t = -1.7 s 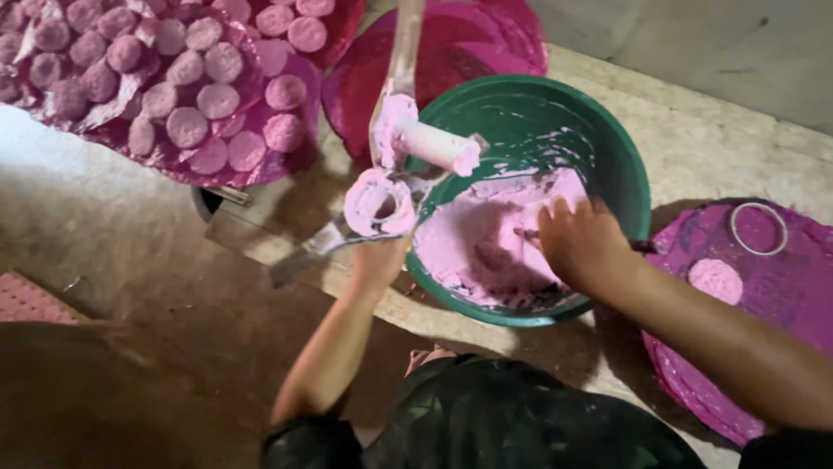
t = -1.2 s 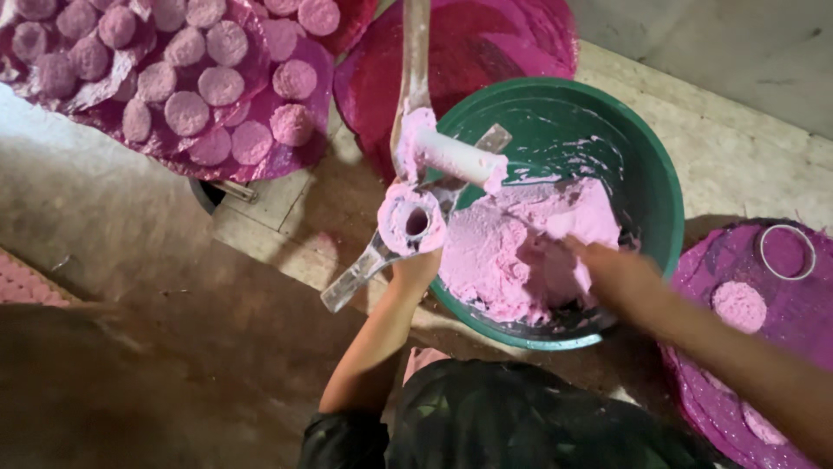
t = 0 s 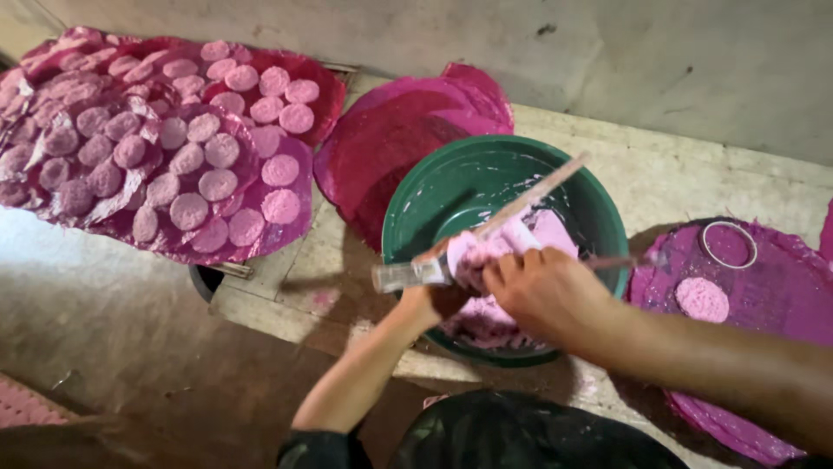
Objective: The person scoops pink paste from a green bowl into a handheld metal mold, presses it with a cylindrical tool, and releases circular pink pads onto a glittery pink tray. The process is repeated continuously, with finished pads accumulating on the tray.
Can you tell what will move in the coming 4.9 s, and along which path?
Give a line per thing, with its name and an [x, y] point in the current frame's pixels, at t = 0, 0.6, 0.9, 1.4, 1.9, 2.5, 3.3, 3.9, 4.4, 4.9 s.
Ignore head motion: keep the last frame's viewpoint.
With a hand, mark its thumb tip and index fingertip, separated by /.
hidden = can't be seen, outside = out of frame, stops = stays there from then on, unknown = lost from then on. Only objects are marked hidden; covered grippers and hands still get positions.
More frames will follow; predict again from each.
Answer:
metal hand press with brass barrel: [471, 257] [452, 250] [470, 258] [461, 252] [464, 244] [456, 239] [425, 185] [427, 209] [432, 233] [436, 235]
long thin spatula: [573, 264] [641, 238] [576, 264] [595, 271] [584, 255] [602, 265] [495, 249] [543, 250] [555, 259] [550, 265]
left hand: [479, 288]/[474, 242] [465, 265]/[462, 233] [472, 288]/[467, 251] [469, 261]/[470, 220] [472, 255]/[469, 212] [455, 244]/[451, 201] [440, 207]/[415, 172] [425, 210]/[386, 163] [453, 267]/[442, 222] [440, 253]/[435, 215]
right hand: [528, 279]/[514, 261] [581, 261]/[568, 251] [515, 286]/[509, 269] [531, 286]/[530, 271] [518, 271]/[512, 251] [533, 273]/[523, 258] [501, 266]/[493, 232] [544, 261]/[524, 243] [577, 286]/[566, 268] [568, 287]/[550, 266]

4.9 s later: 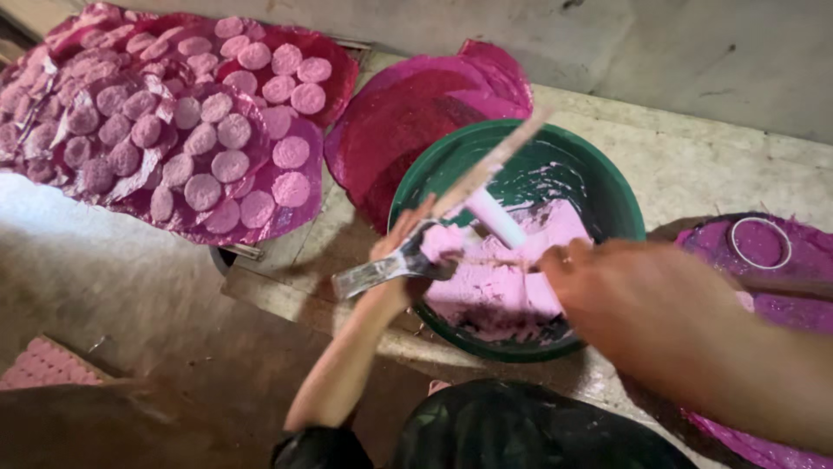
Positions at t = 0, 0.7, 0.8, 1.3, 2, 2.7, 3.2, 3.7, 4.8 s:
metal hand press with brass barrel: [445, 232] [447, 202] [442, 199] [451, 183] [745, 393] outside outside outside [826, 358]
long thin spatula: [560, 266] [499, 216] [493, 259] [508, 271] [478, 248] stops
white ring mold: [760, 244] [760, 244] [760, 244] [760, 244] [760, 244] [760, 244] [760, 244] [669, 290] [679, 347]
round glittery pink tray: [768, 332] [768, 332] [768, 332] [768, 332] [768, 332] [768, 332] [697, 319] [752, 336] [768, 336]
left hand: [448, 251]/[445, 212] [460, 223]/[441, 190] [454, 216]/[433, 181] [460, 210]/[439, 170] [708, 418]/[697, 383] outside [625, 250]/[613, 241] [669, 355]/[673, 306] [700, 322]/[667, 272]
right hand: [576, 289]/[559, 267] [530, 256]/[500, 207] [514, 289]/[497, 251] [532, 300]/[521, 271] outside outside outside outside outside/[804, 391]

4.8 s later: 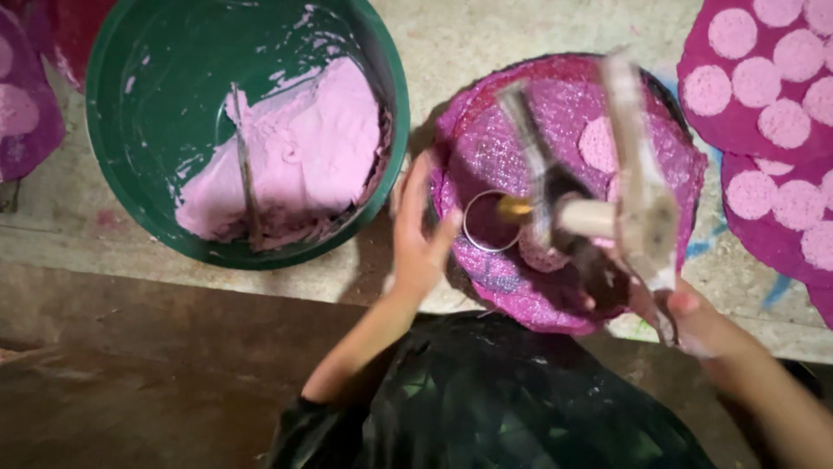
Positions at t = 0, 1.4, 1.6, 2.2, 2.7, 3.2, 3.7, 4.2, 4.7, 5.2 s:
metal hand press with brass barrel: [592, 216] [533, 198] [525, 184] [532, 182] [538, 193] [689, 224] [780, 241] [751, 250] [604, 159] [606, 152]
white ring mold: [492, 220] [492, 220] [492, 220] [492, 220] [492, 220] [491, 232] [554, 192] [581, 190] [564, 189] [564, 189]
left hand: [459, 211]/[423, 157] [402, 119]/[431, 111] [393, 89]/[424, 91] [411, 98]/[437, 92] [428, 77]/[473, 73] [500, 268]/[476, 188] [556, 230]/[548, 147] [623, 187]/[604, 126] [490, 52]/[522, 77] [516, 61]/[527, 80]
right hand: [682, 292]/[584, 249] [602, 214]/[611, 240] [588, 207]/[582, 216] [588, 198]/[592, 244] [599, 228]/[567, 216] [750, 317]/[683, 240] outside/[723, 253] [805, 318]/[713, 283] [654, 182]/[646, 238] [650, 171]/[651, 194]

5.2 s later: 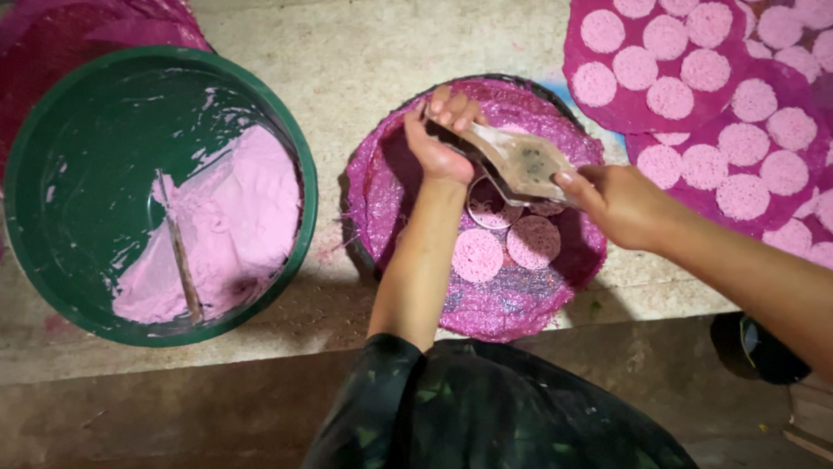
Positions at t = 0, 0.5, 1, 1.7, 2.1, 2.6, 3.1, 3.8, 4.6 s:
metal hand press with brass barrel: [521, 163] [522, 177] [518, 160] [640, 175] [656, 202] [648, 207] [650, 215] [654, 209] [416, 393]
white ring mold: [495, 202] [495, 202] [495, 202] [505, 204] [436, 175] [434, 175] [434, 175] [434, 177] [449, 194]
left hand: [422, 100]/[435, 114] [426, 116]/[439, 130] [423, 93]/[438, 112] [507, 245]/[488, 176] [418, 194]/[423, 160] [404, 234]/[402, 230] [395, 262]/[409, 240] [428, 210]/[436, 189] [455, 363]/[462, 346]
right hand: [560, 172]/[573, 190] [560, 179]/[578, 223] [560, 172]/[568, 195] [683, 243]/[615, 229] [692, 267]/[630, 245] [684, 278]/[625, 250] [684, 283]/[624, 251] [688, 277]/[625, 254] [524, 418]/[524, 341]

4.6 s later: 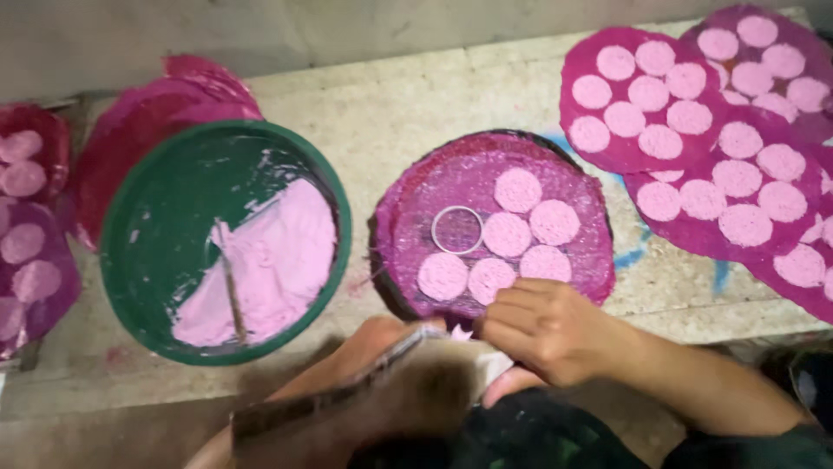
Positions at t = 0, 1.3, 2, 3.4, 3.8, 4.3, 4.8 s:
metal hand press with brass barrel: [404, 384] [63, 308] [83, 305] [56, 323] [51, 332] [138, 297] [48, 301]
long thin spatula: [230, 284] [240, 300] [271, 270] [163, 241] [179, 260] [253, 267] [214, 256]
left hand: [445, 368]/[453, 354] [101, 325]/[68, 306] [114, 302]/[69, 290] [78, 341]/[19, 301] [70, 347]/[6, 300] [138, 323]/[97, 279] [77, 305]/[47, 280]
right hand: [492, 402]/[493, 333] [205, 316]/[215, 312] [247, 285]/[245, 285] [41, 333]/[9, 321] [61, 355]/[31, 344] [216, 285]/[227, 281] [195, 293]/[169, 265]

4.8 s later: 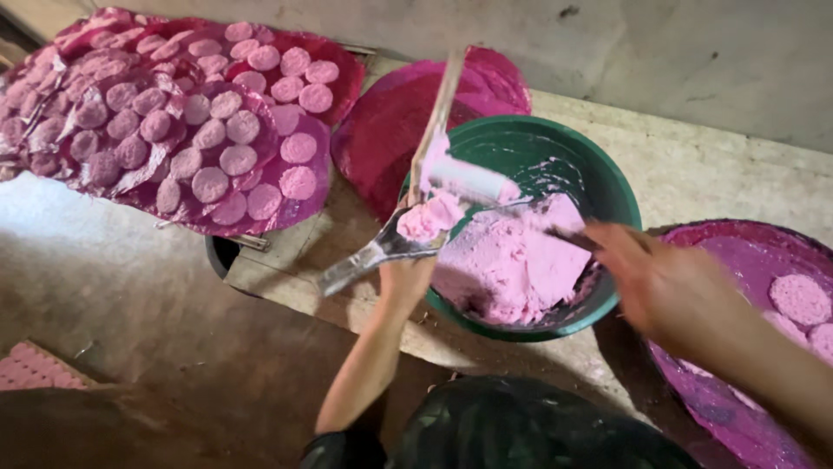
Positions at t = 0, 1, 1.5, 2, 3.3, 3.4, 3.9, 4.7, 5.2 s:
metal hand press with brass barrel: [427, 208] [462, 212] [452, 238] [448, 245] [408, 180] [408, 196] [391, 184] [580, 301] [806, 445]
long thin spatula: [566, 234] [551, 240] [608, 261] [606, 265] [526, 230] [567, 166] [511, 182] [455, 256] [455, 256]
left hand: [446, 222]/[435, 191] [454, 227]/[438, 187] [456, 259]/[451, 215] [456, 252]/[448, 213] [423, 215]/[415, 189] [414, 245]/[415, 219] [417, 234]/[420, 206] [537, 351]/[565, 322] [789, 451]/[823, 423]
right hand: [617, 268]/[592, 232] [569, 256]/[539, 232] [609, 290]/[584, 261] [573, 281]/[544, 247] [551, 250]/[533, 222] [600, 195]/[582, 157] [526, 202]/[519, 171] [704, 254]/[659, 174] outside

